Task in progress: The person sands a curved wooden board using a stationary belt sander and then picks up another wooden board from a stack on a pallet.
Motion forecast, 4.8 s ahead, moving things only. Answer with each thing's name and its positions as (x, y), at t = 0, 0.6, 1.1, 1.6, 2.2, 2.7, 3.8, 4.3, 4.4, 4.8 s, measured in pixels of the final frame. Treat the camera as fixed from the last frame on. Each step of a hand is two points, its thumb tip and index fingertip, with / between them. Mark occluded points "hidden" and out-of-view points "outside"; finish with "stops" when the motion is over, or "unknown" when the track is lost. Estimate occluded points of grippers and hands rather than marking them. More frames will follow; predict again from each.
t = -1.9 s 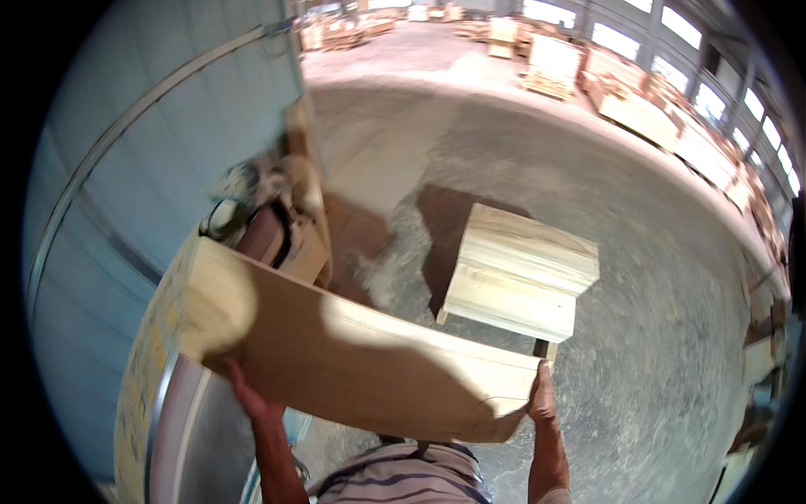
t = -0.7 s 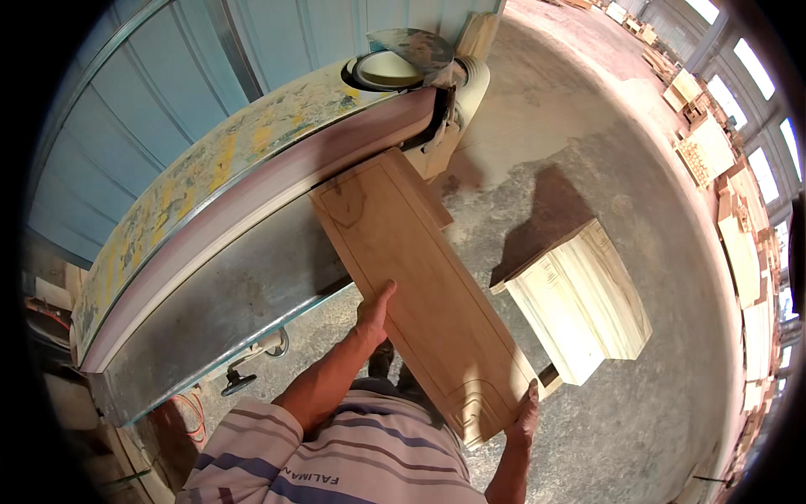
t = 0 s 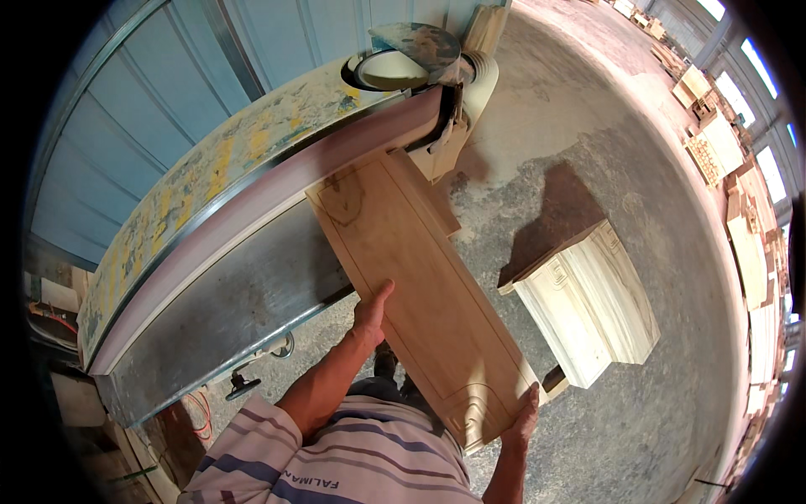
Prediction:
carved wooden board: (419, 294) (423, 297) (418, 293) (427, 308) (485, 290) (541, 249) (550, 433) (502, 429) (493, 438) (487, 432)
left hand: (390, 284)/(390, 283) (393, 286)/(392, 285) (386, 282)/(388, 280) (377, 284)/(382, 283) (406, 269)/(419, 251) (477, 236)/(485, 202) (587, 466)/(586, 429) (572, 470)/(574, 433) (567, 458)/(555, 423) (564, 433)/(561, 418)
right hand: (540, 390)/(525, 378) (539, 393)/(529, 379) (537, 392)/(525, 380) (529, 395)/(520, 386) (572, 411)/(556, 401) (557, 430)/(538, 418) outside (610, 488)/(595, 490) (612, 487)/(598, 488) (607, 472)/(595, 462)

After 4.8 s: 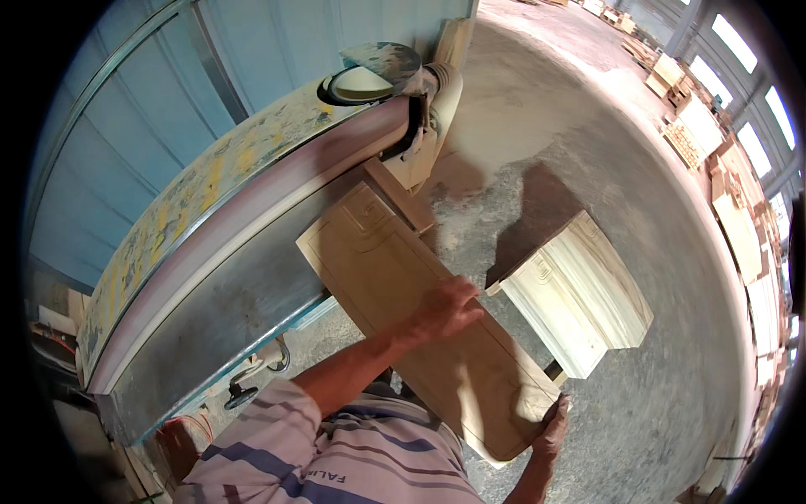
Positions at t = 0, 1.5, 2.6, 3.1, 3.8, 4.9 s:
carved wooden board: (422, 328) (400, 282) (401, 281) (403, 282) (407, 285) (408, 306)
left hand: (482, 312)/(475, 295) (374, 271)/(373, 277) (373, 272)/(370, 275) (374, 272)/(370, 275) (378, 278)/(376, 281) (353, 271)/(361, 277)
right hand: (568, 398)/(554, 391) (525, 365)/(518, 359) (522, 363)/(514, 358) (524, 362)/(512, 357) (528, 367)/(517, 360) (498, 363)/(486, 362)

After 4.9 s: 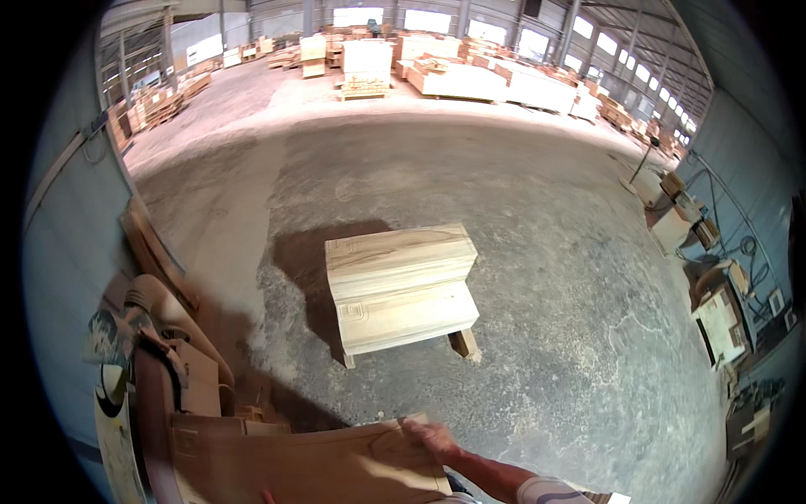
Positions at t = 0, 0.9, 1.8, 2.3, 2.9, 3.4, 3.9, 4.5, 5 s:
carved wooden board: (315, 470) (317, 459) (364, 468) (295, 458) (348, 459) (353, 470) (379, 457) (362, 476) (291, 434)
left hand: (262, 492)/(272, 485) (270, 491)/(264, 484) (297, 499)/(310, 487) (241, 496)/(242, 473) (334, 491)/(319, 478) (342, 500)/(328, 488) (360, 490)/(347, 476) (354, 495)/(339, 485) (288, 476)/(277, 467)
right hand: (411, 422)/(405, 427) (402, 421)/(398, 425) (477, 401)/(469, 405) (467, 392)/(457, 408) (413, 371)/(377, 367) (421, 384)/(378, 398) (450, 379)/(419, 382) (364, 499)/(350, 479) (431, 399)/(438, 383)

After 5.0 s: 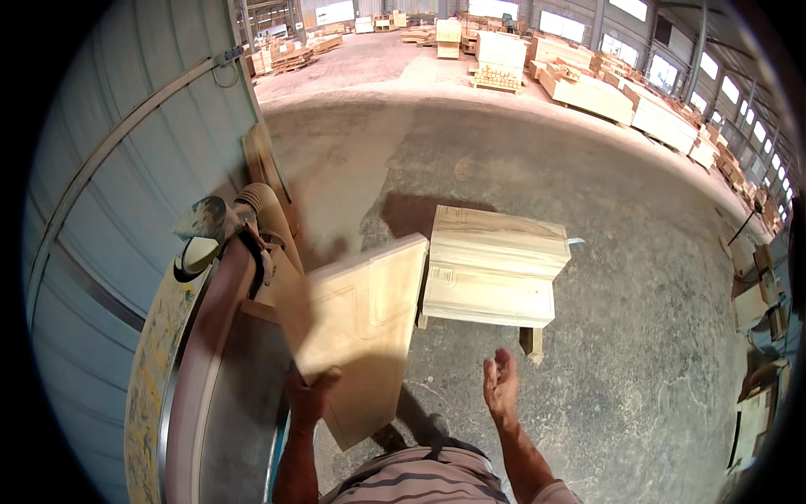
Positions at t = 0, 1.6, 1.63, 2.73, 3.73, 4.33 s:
carved wooden board: (359, 338) (358, 389) (358, 389) (338, 380) (349, 385) (344, 386)
left hand: (336, 372)/(329, 363) (300, 399)/(310, 392) (310, 401)/(317, 395) (309, 388)/(314, 390) (299, 394)/(309, 391) (297, 391)/(306, 385)
right hand: (490, 360)/(500, 351) (516, 362)/(503, 364) (514, 363)/(501, 364) (482, 366)/(471, 364) (472, 379)/(465, 380) (467, 376)/(463, 378)

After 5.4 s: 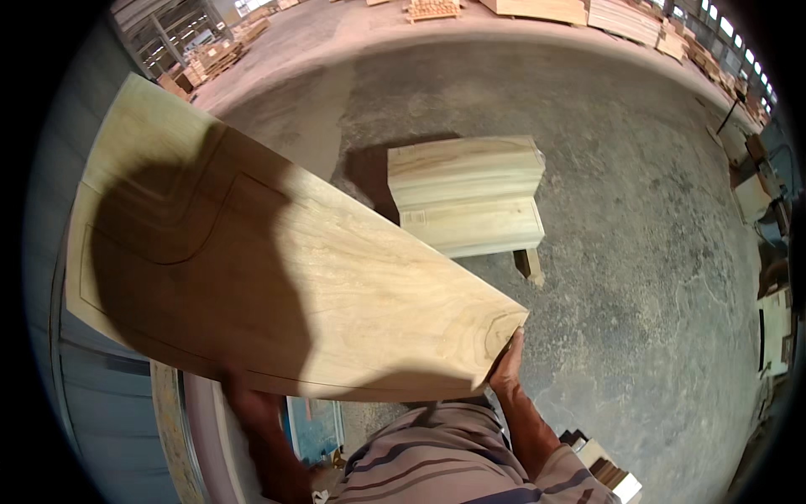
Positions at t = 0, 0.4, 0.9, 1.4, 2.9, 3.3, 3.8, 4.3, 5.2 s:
carved wooden board: (283, 277) (347, 283) (407, 264) (453, 259) (471, 242) (459, 243) (458, 237) (475, 239) (459, 237)
left hand: (217, 357)/(221, 327) (166, 262)/(174, 249) (259, 213)/(260, 220) (319, 222)/(321, 232) (378, 267)/(382, 280) (385, 259)/(387, 271) (394, 262)/(389, 269) (383, 267)/(381, 272) (390, 265)/(381, 272)
right hand: (521, 331)/(497, 320) (540, 337)/(522, 325) (578, 338)/(563, 331) (600, 306)/(586, 317) (578, 213)/(582, 227) (559, 211)/(564, 222) (556, 226)/(562, 232) (541, 242)/(546, 252) (537, 238)/(549, 249)

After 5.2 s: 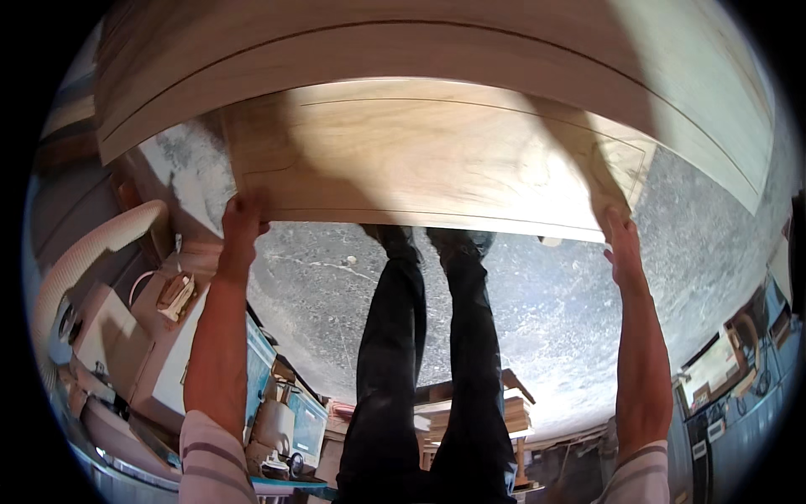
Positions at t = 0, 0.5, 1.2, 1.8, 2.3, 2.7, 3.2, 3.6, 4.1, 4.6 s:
carved wooden board: (435, 151) (409, 153) (420, 165) (409, 181) stops
left hand: (265, 190)/(256, 192) (269, 187)/(262, 189) (275, 192)/(250, 179) (425, 393)/(455, 381) (312, 461)/(372, 465) outside outside outside (415, 442)/(421, 436) (433, 453)/(434, 441)
right hand: (616, 208)/(618, 218) (623, 212)/(620, 212) (605, 222)/(636, 211) (439, 431)/(438, 414) outside outside outside outside (419, 479)/(445, 459) (292, 449)/(311, 444)

